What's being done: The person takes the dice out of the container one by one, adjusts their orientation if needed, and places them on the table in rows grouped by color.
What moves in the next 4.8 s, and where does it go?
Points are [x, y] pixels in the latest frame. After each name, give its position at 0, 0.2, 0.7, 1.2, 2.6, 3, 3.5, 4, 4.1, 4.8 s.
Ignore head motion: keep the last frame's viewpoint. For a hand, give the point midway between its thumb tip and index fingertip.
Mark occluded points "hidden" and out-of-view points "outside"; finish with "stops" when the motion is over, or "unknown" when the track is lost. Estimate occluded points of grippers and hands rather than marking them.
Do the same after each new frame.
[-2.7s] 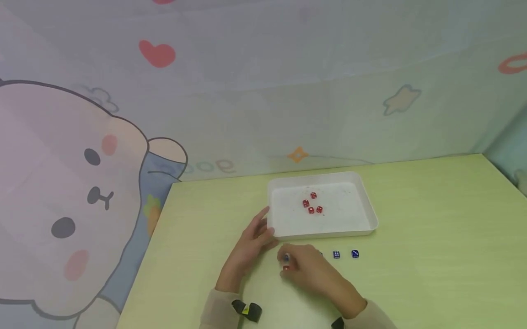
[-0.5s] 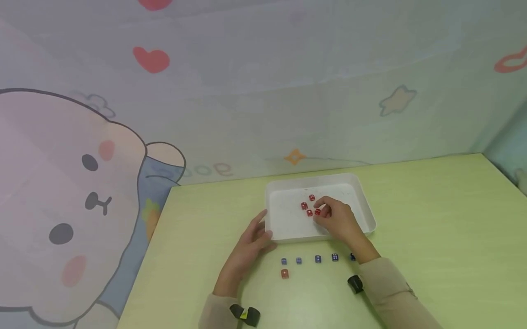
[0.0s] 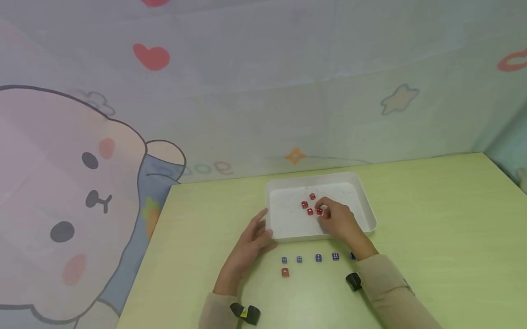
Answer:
red die: [319, 211] [321, 212] [322, 215] [318, 215] [319, 228] [306, 253] [299, 268] [300, 273] stops
right hand: [313, 210] [315, 210] [315, 212] [312, 214] [314, 227] [301, 249] [297, 262] [296, 267] [296, 267] [303, 252]

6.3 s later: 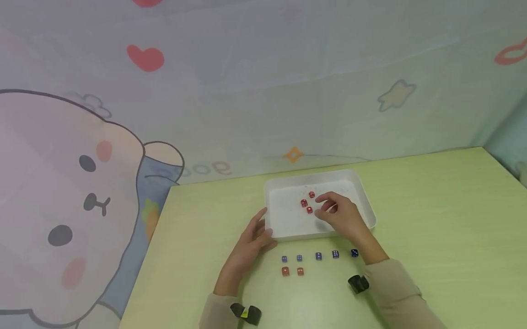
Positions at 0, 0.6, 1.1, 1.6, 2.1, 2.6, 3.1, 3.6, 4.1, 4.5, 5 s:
red die: [310, 210] [310, 210] [309, 209] [310, 210] [311, 212] [309, 207] [312, 218] [319, 238] [322, 255] [320, 265] [320, 267]
right hand: [312, 205] [305, 206] [303, 207] [306, 208] [307, 210] [305, 206] [308, 216] [314, 236] [317, 251] [314, 261] [315, 263]

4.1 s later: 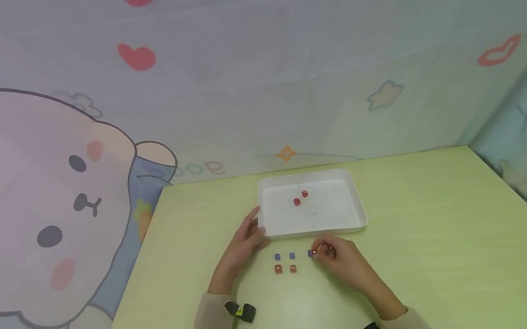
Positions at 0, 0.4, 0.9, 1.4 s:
red die: [314, 252] [312, 262] stops
right hand: [309, 248] [306, 259] stops

